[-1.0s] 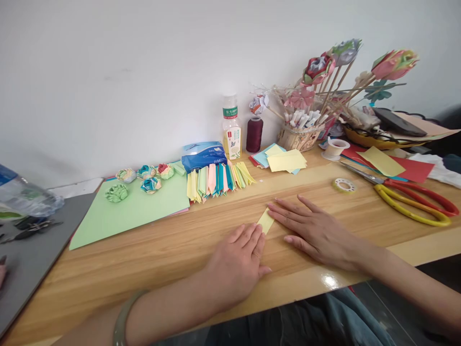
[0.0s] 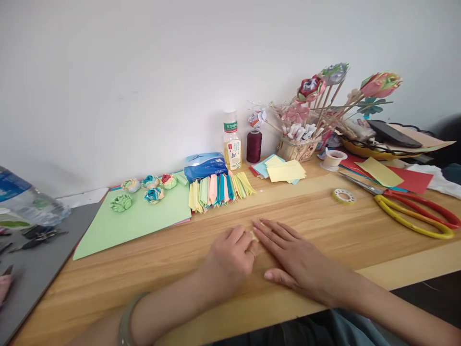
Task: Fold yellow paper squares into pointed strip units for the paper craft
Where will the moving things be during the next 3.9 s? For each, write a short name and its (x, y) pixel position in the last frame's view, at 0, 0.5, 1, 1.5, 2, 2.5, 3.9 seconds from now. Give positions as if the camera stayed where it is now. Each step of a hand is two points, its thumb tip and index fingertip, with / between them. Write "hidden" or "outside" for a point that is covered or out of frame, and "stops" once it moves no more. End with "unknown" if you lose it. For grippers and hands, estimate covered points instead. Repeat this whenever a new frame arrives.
yellow folded paper strip: (254, 236) (254, 236) (252, 236) (252, 236) (256, 231) (251, 233) (271, 242)
left hand: (257, 249)/(255, 248) (247, 242)/(249, 244) (242, 234)/(245, 238) (243, 235)/(257, 230) (238, 236)/(257, 233) (245, 234)/(247, 235) (249, 219)/(252, 225)
right hand: (265, 271)/(252, 229) (263, 236)/(261, 241) (256, 228)/(254, 231) (257, 223)/(261, 223) (267, 214)/(273, 214) (258, 233)/(260, 236) (280, 240)/(292, 255)

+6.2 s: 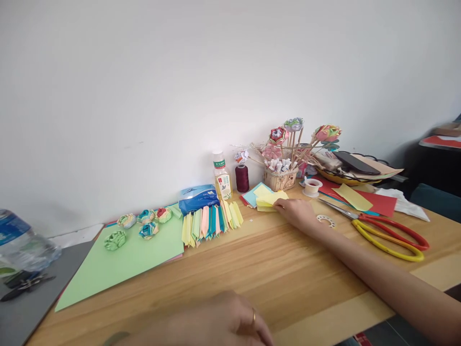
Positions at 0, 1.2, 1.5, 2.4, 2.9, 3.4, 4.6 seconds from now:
yellow paper sheet: (272, 199) (245, 270) (251, 272) (252, 273) (252, 273) (254, 271) (249, 272)
left hand: (269, 344)/outside (244, 290)/(244, 283) (240, 287)/(244, 295) (232, 280)/(238, 279) (233, 278)/(239, 278) (243, 283)/(256, 275) (239, 303)/(240, 288)
right hand: (278, 205)/(278, 209) (258, 271)/(256, 278) (264, 266)/(270, 276) (269, 259)/(267, 257) (270, 259)/(269, 260) (279, 256)/(271, 253) (269, 291)/(262, 267)

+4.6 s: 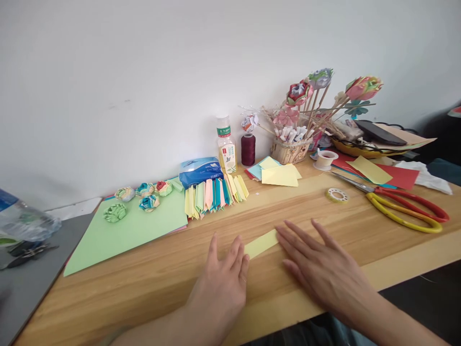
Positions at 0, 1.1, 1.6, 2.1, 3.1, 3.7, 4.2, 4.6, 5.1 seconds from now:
yellow paper sheet: (261, 244) (253, 254) (252, 242) (254, 238) (257, 237) (257, 237) (263, 236) (261, 244) (276, 265)
left hand: (250, 272)/(249, 258) (228, 245)/(244, 237) (249, 251)/(253, 233) (239, 253)/(249, 232) (246, 275)/(251, 276) (248, 269)/(254, 262) (241, 258)/(246, 252) (247, 262)/(250, 251) (245, 254)/(253, 247)
right hand: (281, 261)/(272, 238) (275, 248)/(270, 245) (262, 269)/(254, 269) (264, 255)/(261, 263) (263, 249)/(265, 258) (264, 249)/(265, 256) (272, 267)/(261, 261) (260, 271)/(265, 270) (265, 234)/(263, 238)

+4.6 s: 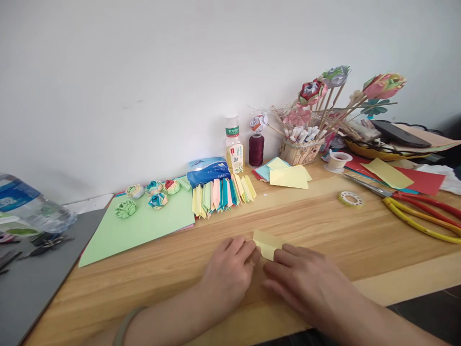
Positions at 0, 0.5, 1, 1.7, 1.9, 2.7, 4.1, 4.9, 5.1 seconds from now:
yellow paper sheet: (269, 246) (285, 269) (284, 268) (284, 270) (283, 270) (285, 271) (266, 239) stops
left hand: (255, 263)/(258, 253) (252, 255)/(260, 248) (256, 254)/(262, 247) (257, 253)/(264, 247) (257, 252)/(264, 246) (249, 247)/(262, 248) (259, 263)/(257, 268) (261, 264)/(261, 263) (260, 261)/(259, 261)
right hand: (269, 273)/(273, 272) (274, 236)/(271, 240) (274, 246)/(270, 249) (275, 248)/(268, 251) (278, 252)/(272, 255) (306, 266)/(295, 272) (274, 246)/(276, 255) (286, 250)/(274, 253) (291, 260)/(275, 258)

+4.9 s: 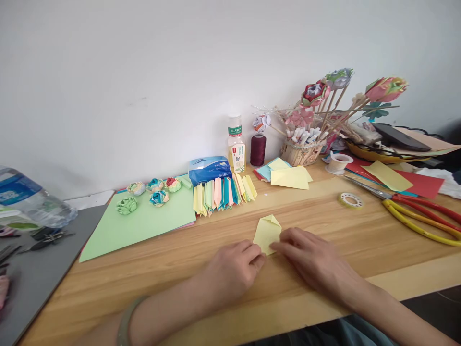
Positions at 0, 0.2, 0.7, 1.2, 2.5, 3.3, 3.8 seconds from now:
yellow paper sheet: (267, 236) (267, 237) (266, 240) (277, 255) (274, 259) (271, 258) (267, 252)
left hand: (261, 262)/(261, 261) (261, 259)/(259, 259) (257, 255)/(263, 248) (251, 250)/(258, 245) (240, 245)/(258, 245) (252, 247)/(253, 248) (255, 255)/(249, 256)
right hand: (286, 249)/(274, 252) (291, 258)/(275, 256) (274, 257)/(265, 255) (269, 230)/(266, 235) (269, 243)/(262, 241) (296, 261)/(292, 264) (293, 266)/(287, 266)

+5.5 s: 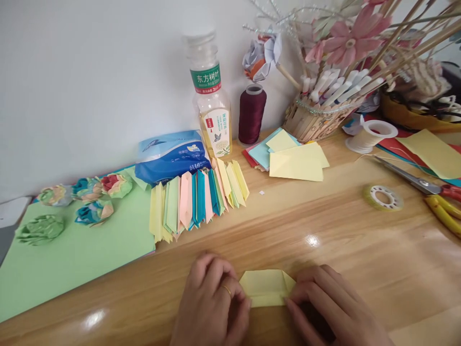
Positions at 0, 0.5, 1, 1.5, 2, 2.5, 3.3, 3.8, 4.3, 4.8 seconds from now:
yellow paper sheet: (267, 287) (266, 286) (266, 286) (267, 285) (267, 286) (273, 296) (272, 300) (267, 293) stops
left hand: (239, 293)/(241, 300) (236, 282)/(240, 296) (238, 288)/(240, 300) (238, 285)/(241, 297) (253, 289)/(245, 282) (243, 331)/(259, 312) (261, 297)/(268, 269) (255, 301)/(252, 293) (250, 301)/(253, 289) (253, 313)/(255, 306)

